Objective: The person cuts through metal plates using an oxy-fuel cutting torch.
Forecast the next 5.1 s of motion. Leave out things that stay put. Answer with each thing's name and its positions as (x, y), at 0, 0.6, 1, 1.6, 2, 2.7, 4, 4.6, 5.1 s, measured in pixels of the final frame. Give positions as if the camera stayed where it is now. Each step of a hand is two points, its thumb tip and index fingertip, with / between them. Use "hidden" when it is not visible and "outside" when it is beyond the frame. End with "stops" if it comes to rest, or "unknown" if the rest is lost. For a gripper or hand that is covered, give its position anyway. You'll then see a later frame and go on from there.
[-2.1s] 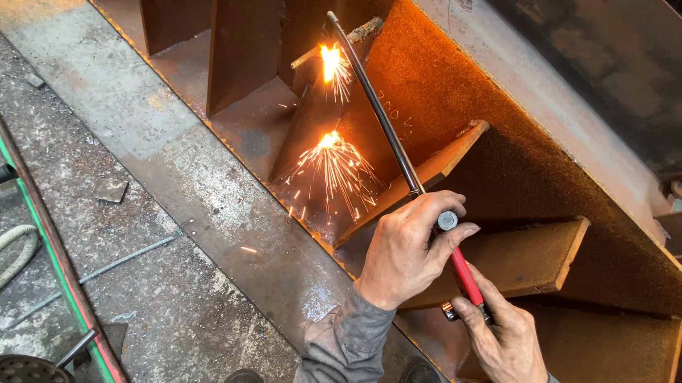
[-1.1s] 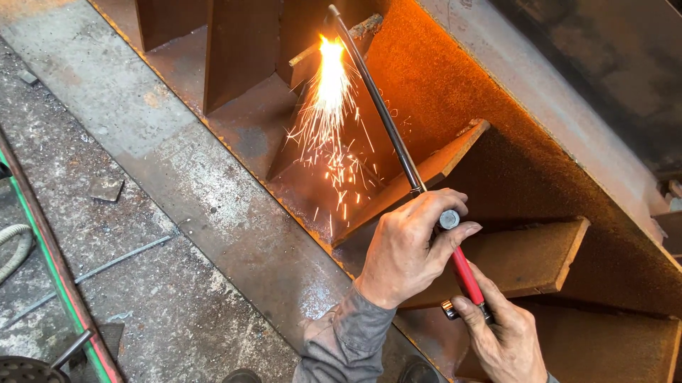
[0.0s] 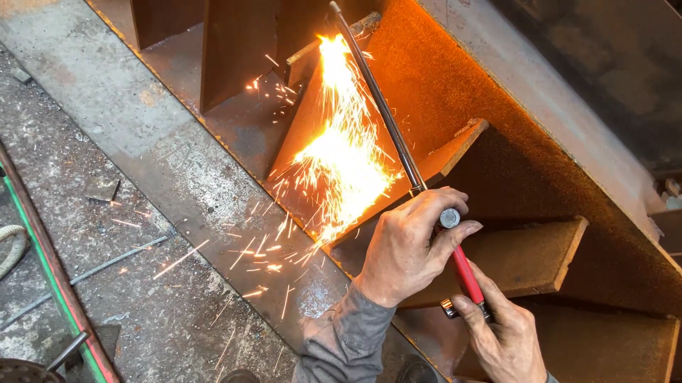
left hand: (477, 229)/(460, 207) (478, 227)/(461, 204) (478, 228)/(460, 205) (479, 227)/(462, 206) (479, 228)/(461, 206) (479, 226)/(461, 207) (472, 228)/(466, 195) (473, 227)/(466, 195) (475, 227)/(464, 201)

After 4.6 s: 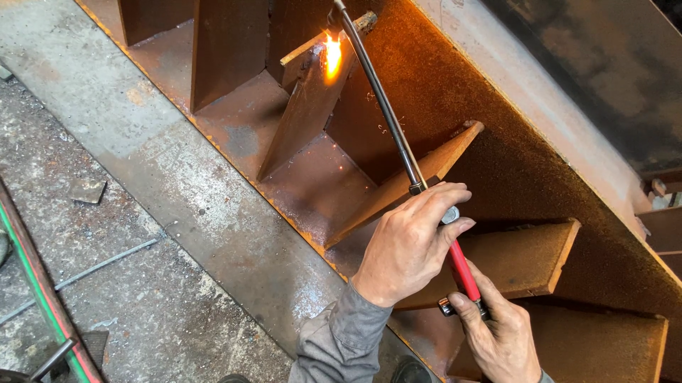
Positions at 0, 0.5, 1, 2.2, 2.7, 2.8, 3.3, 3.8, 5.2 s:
left hand: (470, 226)/(463, 195) (471, 226)/(461, 201) (473, 227)/(457, 201) (475, 228)/(459, 204) stops

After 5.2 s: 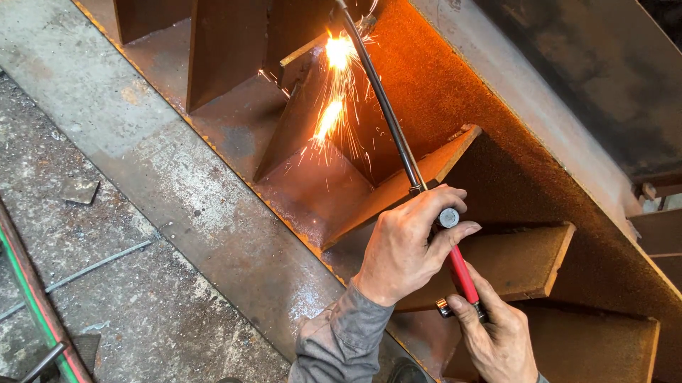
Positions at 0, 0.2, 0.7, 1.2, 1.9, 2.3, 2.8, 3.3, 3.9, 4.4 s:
left hand: (476, 228)/(455, 207) (476, 228)/(456, 208) (476, 229)/(456, 208) (477, 229)/(457, 206) (478, 228)/(459, 206) (472, 229)/(465, 196) (472, 230)/(465, 201) (476, 231)/(461, 207) stops

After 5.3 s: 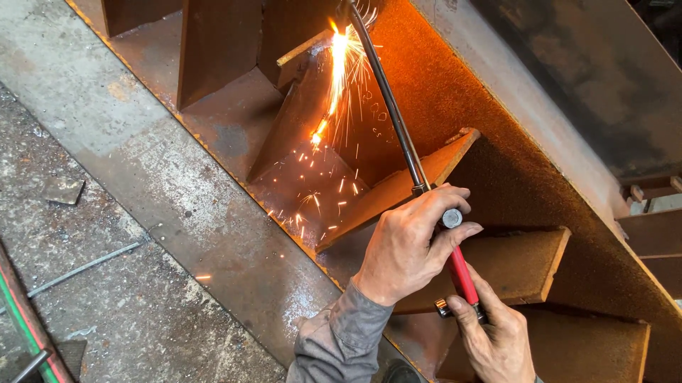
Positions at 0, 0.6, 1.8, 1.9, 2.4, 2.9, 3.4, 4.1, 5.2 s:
left hand: (477, 231)/(459, 208) (477, 231)/(458, 208) (478, 229)/(459, 206) (478, 229)/(459, 206) (478, 229)/(460, 206) (475, 230)/(464, 203) (472, 229)/(468, 197) (474, 229)/(466, 201) (475, 228)/(468, 195)

